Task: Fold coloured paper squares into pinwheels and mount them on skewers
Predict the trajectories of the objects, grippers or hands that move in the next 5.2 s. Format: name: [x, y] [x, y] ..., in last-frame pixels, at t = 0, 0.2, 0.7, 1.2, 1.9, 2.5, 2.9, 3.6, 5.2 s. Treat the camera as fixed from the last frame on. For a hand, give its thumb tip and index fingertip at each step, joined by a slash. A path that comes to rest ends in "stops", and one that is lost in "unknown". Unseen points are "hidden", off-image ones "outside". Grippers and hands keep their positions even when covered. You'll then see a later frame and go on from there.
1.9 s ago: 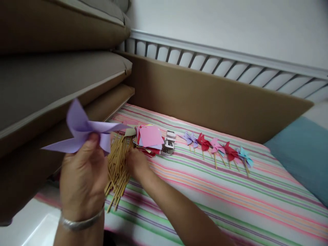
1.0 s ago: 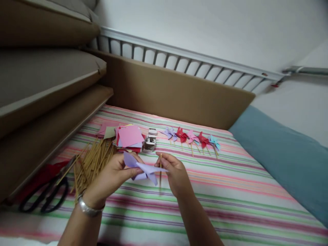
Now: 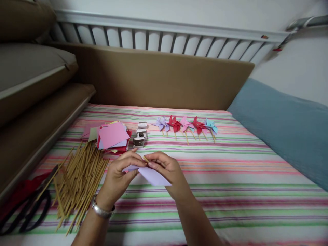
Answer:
lavender paper pinwheel: [149, 174] [148, 173] [146, 172] [144, 171] [144, 171] [141, 169] [146, 166] [133, 162] [164, 124]
wooden skewer: [148, 161] [146, 161] [145, 162] [142, 161] [142, 162] [138, 161] [141, 159] [153, 170] [169, 141]
left hand: [144, 168]/[147, 167] [143, 167]/[145, 166] [142, 166]/[143, 165] [141, 166]/[141, 165] [141, 165]/[142, 165] [141, 165]/[140, 166] [137, 164]/[137, 166] [132, 157]/[128, 156] unknown
right hand: [148, 163]/[144, 158] [147, 162]/[144, 160] [146, 161]/[144, 162] [145, 162]/[143, 162] [144, 163]/[143, 162] [145, 164]/[142, 163] [148, 164]/[141, 161] [154, 171]/[150, 167] [174, 147]/[176, 146]

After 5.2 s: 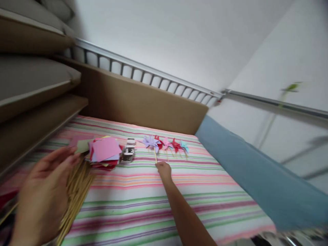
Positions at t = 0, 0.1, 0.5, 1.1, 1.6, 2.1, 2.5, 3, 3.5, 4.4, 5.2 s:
lavender paper pinwheel: [153, 142] [161, 142] [190, 147] [186, 147] stops
wooden skewer: [156, 157] [163, 157] [192, 160] [189, 160] stops
right hand: [159, 163]/[160, 163] [165, 163]/[166, 163] [193, 163]/[195, 163] [189, 161]/[189, 163] [119, 157]/[115, 155] [104, 162]/[102, 153] [103, 161]/[102, 155] [106, 157]/[102, 157] [109, 154]/[106, 158] [97, 155]/[105, 149] [101, 152]/[105, 149]

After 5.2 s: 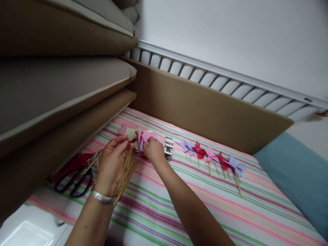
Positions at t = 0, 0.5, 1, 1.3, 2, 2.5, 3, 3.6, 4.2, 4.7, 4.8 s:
pink pinwheel paper: [149, 137] [151, 137] [163, 146] [172, 163] [174, 163] [175, 162] [163, 160] [171, 165] [173, 167] [173, 174] [174, 176]
left hand: [130, 141]/[127, 138] [130, 141]/[128, 138] [163, 152]/[166, 153] [174, 162]/[173, 160] [175, 160]/[177, 157] [192, 169]/[190, 167] [170, 160]/[169, 154] [182, 168]/[180, 172] [188, 174]/[186, 171] [186, 177]/[182, 171] [188, 178]/[183, 173]
right hand: [146, 142]/[149, 141] [153, 140]/[150, 142] [171, 158]/[167, 155] [186, 180]/[183, 172] [190, 173]/[190, 164] [192, 176]/[196, 164] [181, 178]/[179, 173] [182, 175]/[181, 177] [185, 174]/[183, 176] [187, 176]/[187, 165] [186, 178]/[185, 167]

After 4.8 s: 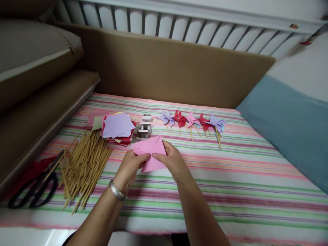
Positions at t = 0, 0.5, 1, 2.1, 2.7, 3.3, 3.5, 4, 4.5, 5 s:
pink pinwheel paper: [150, 153] [149, 149] [133, 145] [145, 150] [153, 164] [152, 153] [147, 151] [133, 148] [141, 153] [141, 154]
left hand: [154, 154]/[152, 149] [149, 149]/[149, 148] [133, 144]/[134, 141] [147, 155]/[144, 155] [152, 165]/[150, 165] [153, 153]/[153, 152] [147, 150]/[147, 149] [133, 146]/[132, 145] [143, 155]/[144, 153] [145, 156]/[145, 155]
right hand: [153, 153]/[154, 142] [155, 147]/[156, 140] [149, 156]/[143, 155] [150, 153]/[150, 150] [153, 163]/[148, 149] [152, 150]/[154, 144] [152, 149]/[153, 141] [147, 159]/[140, 156] [145, 156]/[144, 157] [146, 155]/[145, 156]

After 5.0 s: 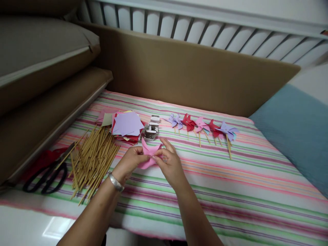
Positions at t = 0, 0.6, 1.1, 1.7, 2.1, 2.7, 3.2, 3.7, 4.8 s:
pink pinwheel paper: [150, 154] [154, 157] [161, 164] [155, 153] [139, 145] [148, 150] [150, 152] [153, 152] [123, 145]
left hand: [154, 157]/[153, 156] [153, 158]/[152, 160] [158, 162]/[158, 158] [158, 152]/[157, 149] [140, 142]/[139, 140] [151, 151]/[150, 149] [154, 155]/[152, 155] [156, 155]/[154, 156] [120, 145]/[122, 140]
right hand: [154, 156]/[153, 157] [158, 157]/[159, 140] [163, 163]/[156, 149] [157, 150]/[159, 141] [154, 158]/[148, 148] [154, 155]/[151, 156] [156, 154]/[153, 155] [158, 154]/[160, 139] [145, 135]/[145, 138]

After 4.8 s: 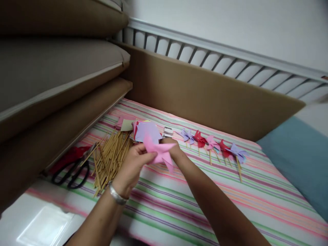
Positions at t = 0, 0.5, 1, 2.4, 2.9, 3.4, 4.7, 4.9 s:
pink pinwheel paper: [159, 152] [168, 158] [158, 151] [155, 150] [169, 156] [174, 158] [177, 159] [178, 159]
left hand: [157, 152]/[157, 148] [165, 157]/[166, 156] [161, 151]/[157, 148] [157, 150]/[155, 147] [171, 157]/[169, 156] [179, 160]/[177, 158] [180, 163]/[180, 163] [181, 164]/[179, 166]

